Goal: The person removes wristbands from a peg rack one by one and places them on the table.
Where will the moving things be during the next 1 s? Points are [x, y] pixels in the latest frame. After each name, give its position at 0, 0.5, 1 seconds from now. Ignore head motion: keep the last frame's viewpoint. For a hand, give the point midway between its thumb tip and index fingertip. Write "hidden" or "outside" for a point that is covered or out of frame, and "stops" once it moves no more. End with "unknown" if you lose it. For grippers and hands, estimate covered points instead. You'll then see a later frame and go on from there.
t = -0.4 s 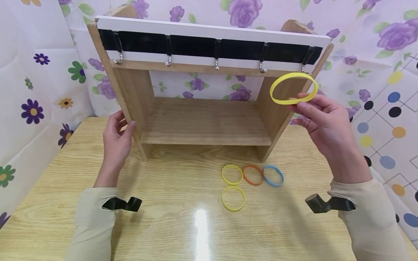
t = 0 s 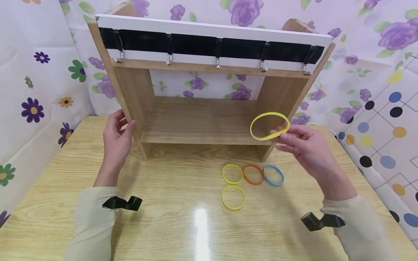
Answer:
yellow wristband: [270, 126] [264, 153] [258, 174]
right hand: [274, 133] [270, 155] [264, 172]

